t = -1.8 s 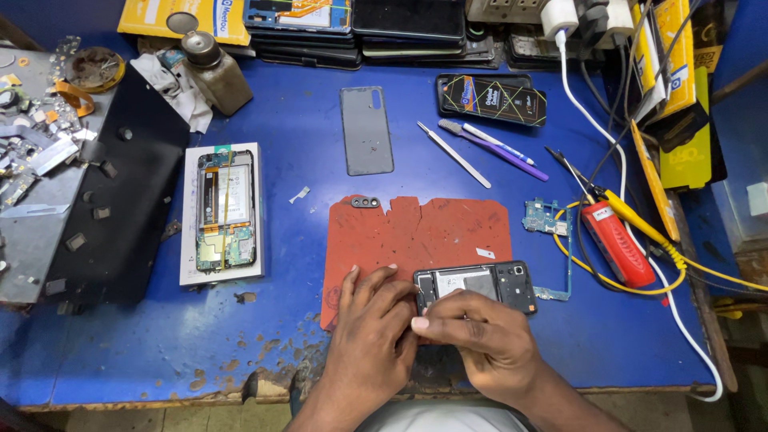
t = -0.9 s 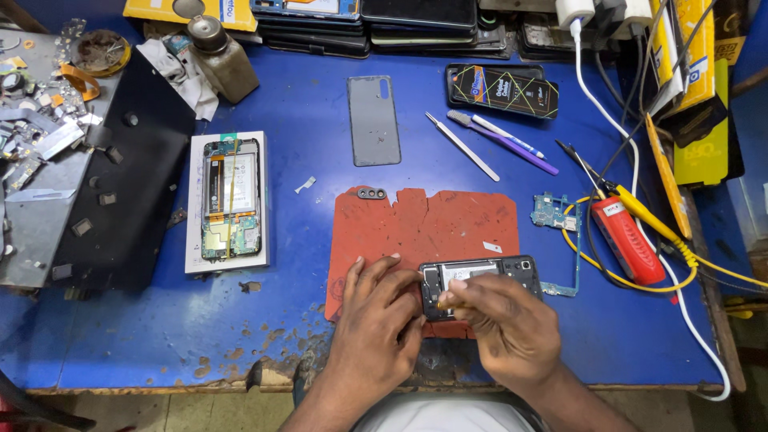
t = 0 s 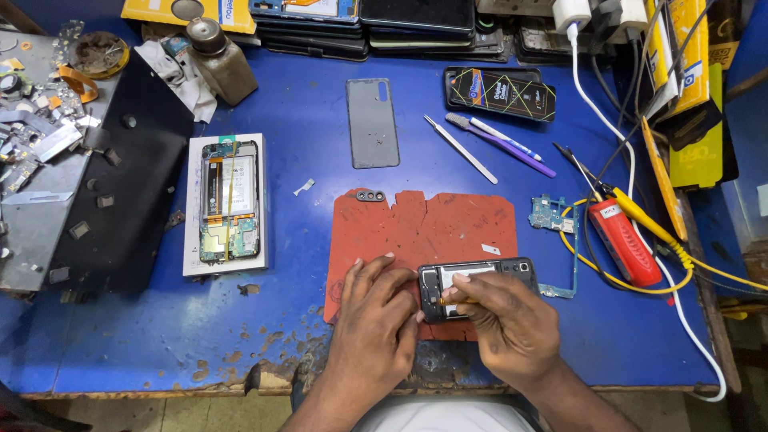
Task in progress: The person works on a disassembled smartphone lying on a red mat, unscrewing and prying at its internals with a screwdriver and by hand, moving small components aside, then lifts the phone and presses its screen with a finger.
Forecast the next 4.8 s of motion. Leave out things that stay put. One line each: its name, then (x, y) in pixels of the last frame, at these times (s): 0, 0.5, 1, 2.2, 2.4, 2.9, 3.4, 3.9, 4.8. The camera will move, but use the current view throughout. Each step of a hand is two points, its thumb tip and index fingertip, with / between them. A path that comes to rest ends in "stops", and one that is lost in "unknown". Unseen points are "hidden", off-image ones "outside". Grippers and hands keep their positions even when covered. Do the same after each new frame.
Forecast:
yellow precision screwdriver: (456, 300) (450, 302) hidden (433, 299) (434, 298) (436, 300) (437, 302) (447, 294) hidden
left hand: (418, 316)/(411, 309) (416, 310)/(410, 307) (417, 308)/(409, 303) (411, 313)/(417, 299) (410, 312)/(417, 297) (412, 311)/(417, 296) (418, 311)/(418, 302) (419, 312)/(416, 302) (404, 247)/(402, 238)
right hand: (463, 303)/(461, 277) (475, 317)/(456, 286) (450, 314)/(435, 305) (453, 304)/(425, 285) (453, 302)/(430, 286) (445, 309)/(432, 283) (459, 309)/(434, 288) (467, 301)/(445, 270) unknown

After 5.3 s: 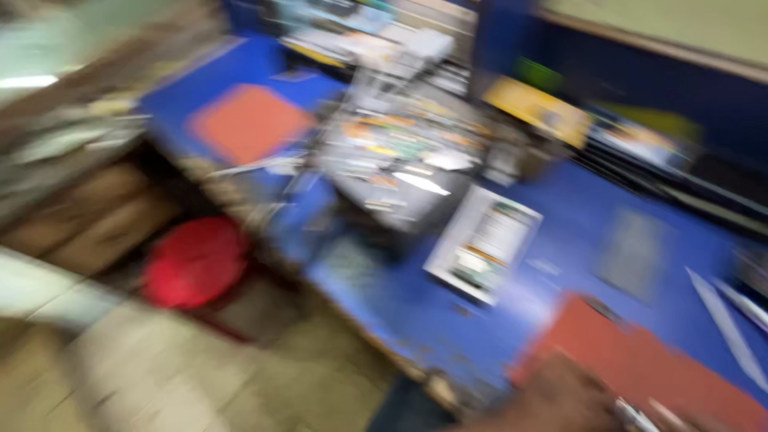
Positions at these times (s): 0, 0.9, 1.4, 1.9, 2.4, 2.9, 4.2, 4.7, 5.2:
left hand: (607, 423)/(608, 411) outside outside outside outside outside outside outside outside
right hand: (693, 431)/(668, 387) outside outside outside/(706, 427) outside outside/(647, 419) outside/(662, 414) outside/(682, 423) outside

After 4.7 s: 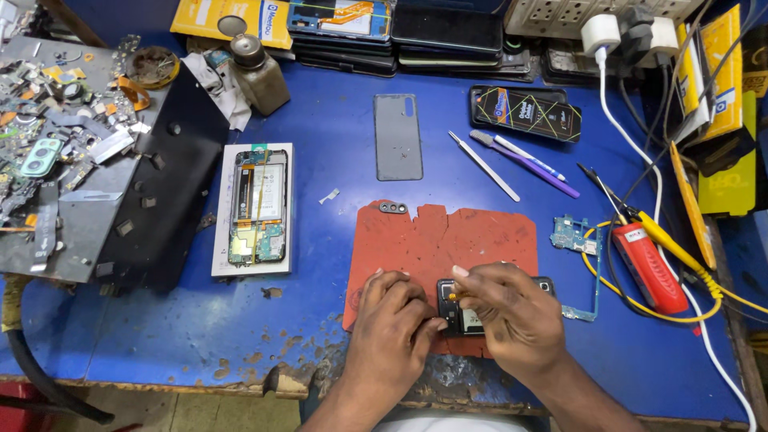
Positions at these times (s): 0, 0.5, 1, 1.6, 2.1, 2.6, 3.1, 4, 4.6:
yellow precision screwdriver: (457, 295) (470, 301) (472, 272) (457, 280) (448, 275) hidden hidden hidden (461, 275)
left hand: (440, 324)/(429, 319) (436, 321)/(429, 315) (436, 320)/(427, 315) (436, 321)/(429, 317) (434, 322)/(430, 316) (390, 240)/(399, 239) (400, 152)/(401, 153) (417, 245)/(435, 235) (427, 261)/(437, 259)
right hand: (476, 301)/(460, 270) (470, 304)/(472, 271) (474, 275)/(471, 242) (474, 287)/(456, 257) (472, 280)/(437, 253) (463, 288)/(436, 259) (440, 299)/(428, 277) (477, 286)/(442, 259) (485, 277)/(469, 248)

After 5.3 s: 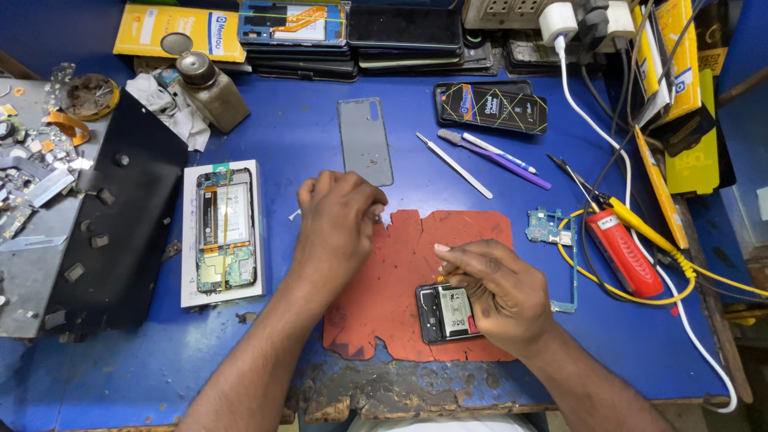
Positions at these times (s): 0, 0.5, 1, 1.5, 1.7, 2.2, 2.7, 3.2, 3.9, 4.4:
yellow precision screwdriver: (445, 277) (443, 277) (440, 278) (438, 278) (437, 278) (439, 281) (461, 277) (437, 314) (436, 320) (436, 324)
left hand: (373, 208)/(381, 205) (361, 173)/(359, 167) (373, 177)/(382, 169) (404, 261)/(420, 252) (410, 279)/(420, 277) (414, 287)/(420, 284) (419, 287)/(426, 286) (391, 195)/(375, 199) (374, 163)/(372, 156) (411, 251)/(417, 246)
right hand: (465, 276)/(442, 244) (440, 292)/(424, 272) (453, 291)/(427, 269) (458, 278)/(433, 258) (460, 280)/(431, 260) (456, 284)/(433, 256) (461, 278)/(459, 250) (440, 312)/(423, 289) (446, 341)/(421, 334) (453, 328)/(432, 308)

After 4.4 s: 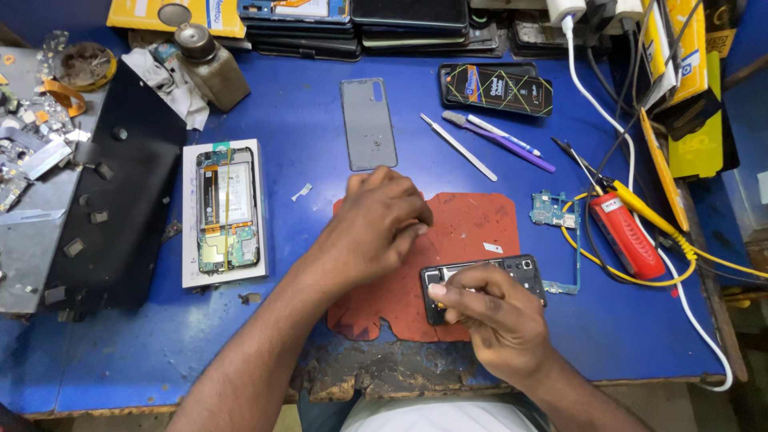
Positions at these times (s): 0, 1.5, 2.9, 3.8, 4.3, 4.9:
yellow precision screwdriver: (440, 305) hidden (450, 305) (462, 306) stops
left hand: (416, 232)/(421, 227) (373, 158)/(362, 159) (428, 289)/(449, 249) (430, 292)/(442, 257) (418, 276)/(431, 269) (419, 287)/(430, 273)
right hand: (457, 309)/(437, 288) (465, 317)/(446, 305) (473, 306)/(451, 291) (487, 319)/(466, 289) (480, 309)/(466, 279) (478, 308)/(463, 282)

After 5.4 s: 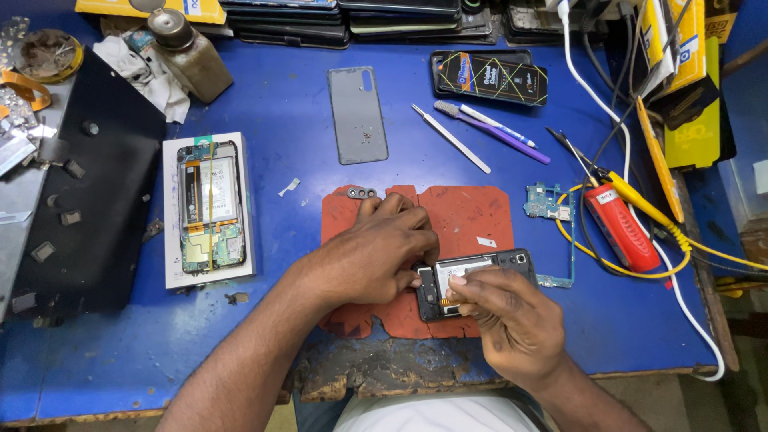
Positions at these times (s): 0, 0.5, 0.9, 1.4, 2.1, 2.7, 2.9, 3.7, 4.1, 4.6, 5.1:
yellow precision screwdriver: (456, 300) (459, 300) (462, 301) (462, 302) (500, 296) (524, 313) (530, 313) (536, 318) (538, 314) (582, 291) (589, 294)
left hand: (413, 284)/(424, 267) (411, 282)/(422, 265) (410, 282)/(421, 267) (410, 281)/(421, 266) (427, 314)/(427, 304) (431, 302)/(427, 289) (434, 307)/(429, 297) (437, 306)/(426, 304) (401, 239)/(404, 225) (358, 131)/(362, 112) (454, 248)/(461, 219)
right hand: (469, 302)/(461, 277) (466, 299)/(464, 278) (466, 301)/(466, 279) (466, 302)/(466, 280) (508, 294)/(513, 276) (527, 312)/(539, 294) (531, 312)/(546, 292) (535, 320)/(556, 300) (536, 313)/(556, 293) (594, 290)/(625, 276) (602, 294)/(634, 279)

